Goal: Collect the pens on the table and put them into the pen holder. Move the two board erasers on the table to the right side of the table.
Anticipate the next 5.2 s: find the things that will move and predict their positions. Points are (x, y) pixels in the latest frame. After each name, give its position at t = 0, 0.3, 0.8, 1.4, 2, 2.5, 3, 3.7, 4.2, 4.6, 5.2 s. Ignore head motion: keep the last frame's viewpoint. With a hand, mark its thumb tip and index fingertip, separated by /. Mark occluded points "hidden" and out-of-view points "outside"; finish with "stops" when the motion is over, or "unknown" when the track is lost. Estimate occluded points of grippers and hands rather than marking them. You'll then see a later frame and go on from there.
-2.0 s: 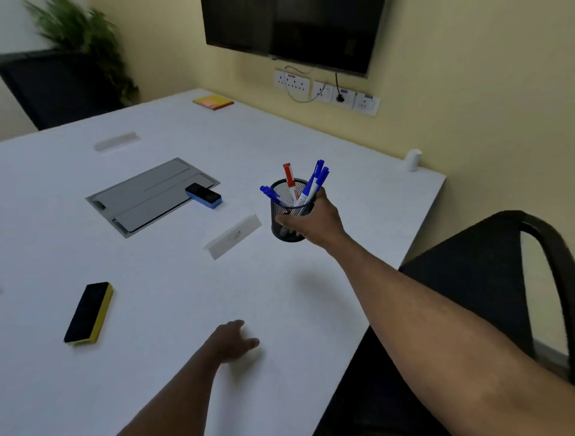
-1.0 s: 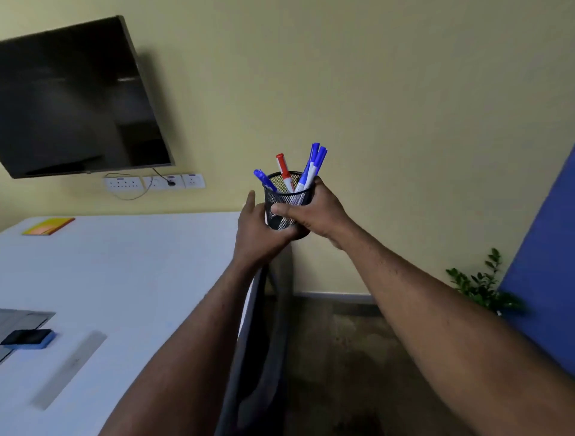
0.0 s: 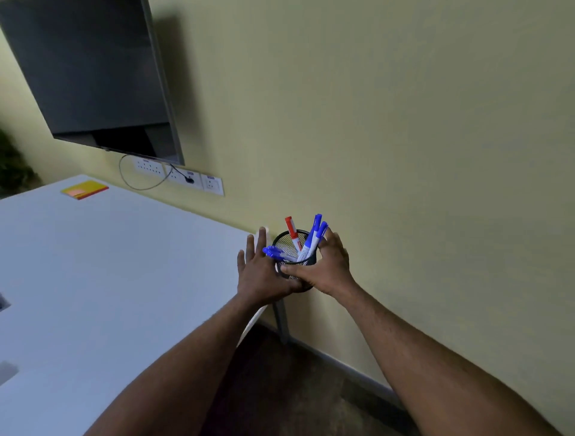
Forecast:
black mesh pen holder with markers: (295, 255) (258, 249) (229, 248) (228, 225) (228, 228) (207, 220) stops
left hand: (306, 281)/(289, 246) (272, 267)/(252, 245) (241, 258)/(219, 247) (232, 296)/(206, 278) (230, 296)/(205, 278) (230, 297)/(204, 277) (230, 296)/(204, 277) (142, 304)/(126, 310) outside outside outside
right hand: (277, 265)/(305, 235) (247, 257)/(267, 229) (226, 247)/(232, 232) (221, 226)/(232, 219) (219, 228)/(231, 220) (199, 222)/(210, 214) (201, 224)/(215, 216) (151, 276)/(149, 275) (51, 302)/(49, 299) outside outside

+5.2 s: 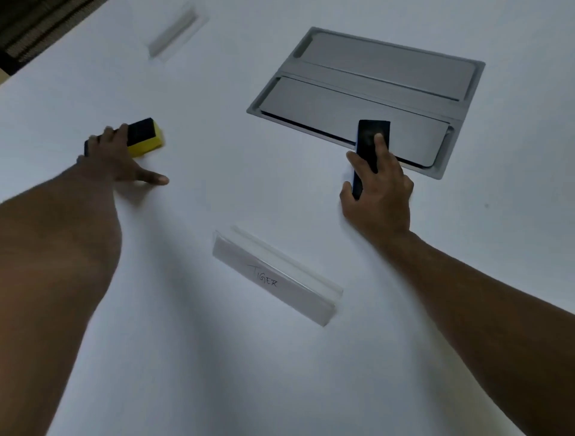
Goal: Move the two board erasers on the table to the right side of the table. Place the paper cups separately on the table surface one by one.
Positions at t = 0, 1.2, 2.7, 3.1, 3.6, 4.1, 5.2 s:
yellow board eraser: (128, 140) outside outside outside outside stops
blue board eraser: (371, 156) outside outside stops
left hand: (170, 182)/(127, 132) outside outside outside outside outside outside
right hand: (350, 184)/(356, 154) outside outside outside outside outside unknown

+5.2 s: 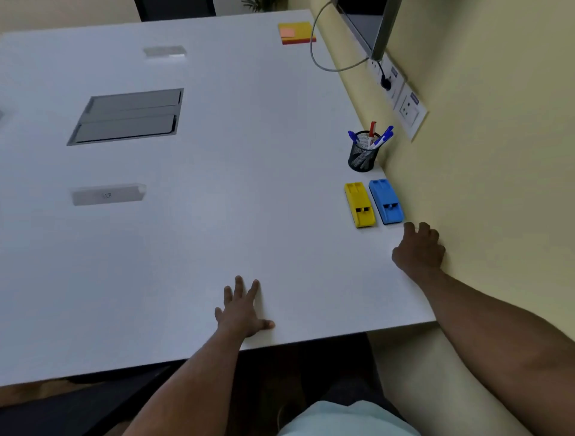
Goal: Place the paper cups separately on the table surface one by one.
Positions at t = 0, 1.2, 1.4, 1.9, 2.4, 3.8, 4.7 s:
white paper cup: hidden (243, 222) (246, 231) (236, 238) (216, 201) (173, 174) (173, 174)
white paper cup: hidden (245, 224) (247, 232) (235, 239) (199, 231) (156, 220) outside
white paper cup: hidden (249, 251) (246, 257) (238, 264) (212, 254) (184, 241) outside
left hand: (273, 324)/(254, 279) (259, 226)/(239, 225) (260, 236)/(234, 228) (250, 248)/(224, 232) (208, 235)/(183, 226) (171, 217)/(149, 217) outside
right hand: (401, 251)/(410, 231) (269, 235)/(268, 237) (266, 225)/(262, 224) (247, 235)/(245, 239) (225, 188)/(225, 194) (169, 212)/(168, 214) outside

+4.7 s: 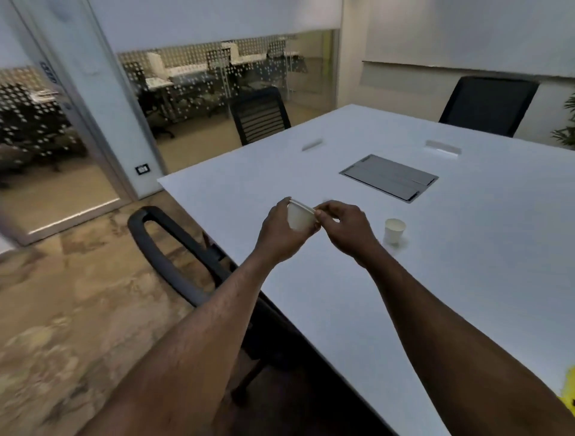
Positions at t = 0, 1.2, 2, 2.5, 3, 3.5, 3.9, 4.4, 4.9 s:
white paper cup: (303, 207) (8, 242) (103, 168) (167, 152) (245, 150) (286, 150) (299, 152) stops
white paper cup: (299, 218) (2, 252) (92, 171) (142, 154) (202, 145) (242, 148) (253, 150) (252, 151) (220, 138)
left hand: (324, 220)/(294, 199) (17, 245)/outside (97, 172)/(93, 163) (144, 154)/(150, 149) (202, 146)/(208, 144) (243, 149)/(247, 146) (253, 151)/(257, 148) (251, 152)/(256, 149) (219, 142)/(223, 137)
right hand: (320, 213)/(313, 217) (11, 237)/(13, 238) (102, 161)/(105, 166) (166, 145)/(166, 148) (239, 150)/(241, 151) (279, 151)/(283, 151) (292, 153)/(296, 152) (273, 150)/(279, 148) (217, 137)/(222, 138)

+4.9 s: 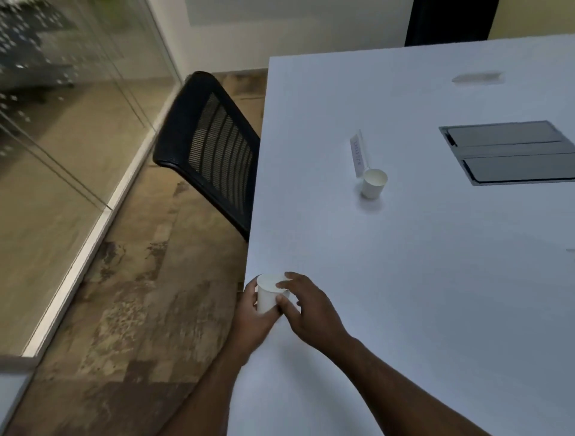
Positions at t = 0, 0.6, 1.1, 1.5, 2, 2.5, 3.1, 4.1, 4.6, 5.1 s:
white paper cup: (270, 291) (46, 374) (5, 296) (33, 184) (100, 114) (164, 55) (219, 15) (319, 4) (365, 13) (414, 40)
left hand: (283, 302)/(266, 280) (62, 385)/(45, 354) (17, 310)/(11, 286) (38, 194)/(36, 182) (104, 119)/(103, 111) (164, 62)/(164, 55) (218, 20)/(219, 14) (314, 7)/(321, 4) (359, 17)/(369, 17) (400, 56)/(417, 59)
right hand: (276, 300)/(275, 287) (44, 367)/(59, 353) (7, 291)/(18, 283) (42, 180)/(49, 179) (108, 109)/(114, 110) (167, 55)/(173, 57) (221, 15)/(225, 17) (318, 3)/(322, 7) (363, 11)/(365, 15) (408, 38)/(409, 44)

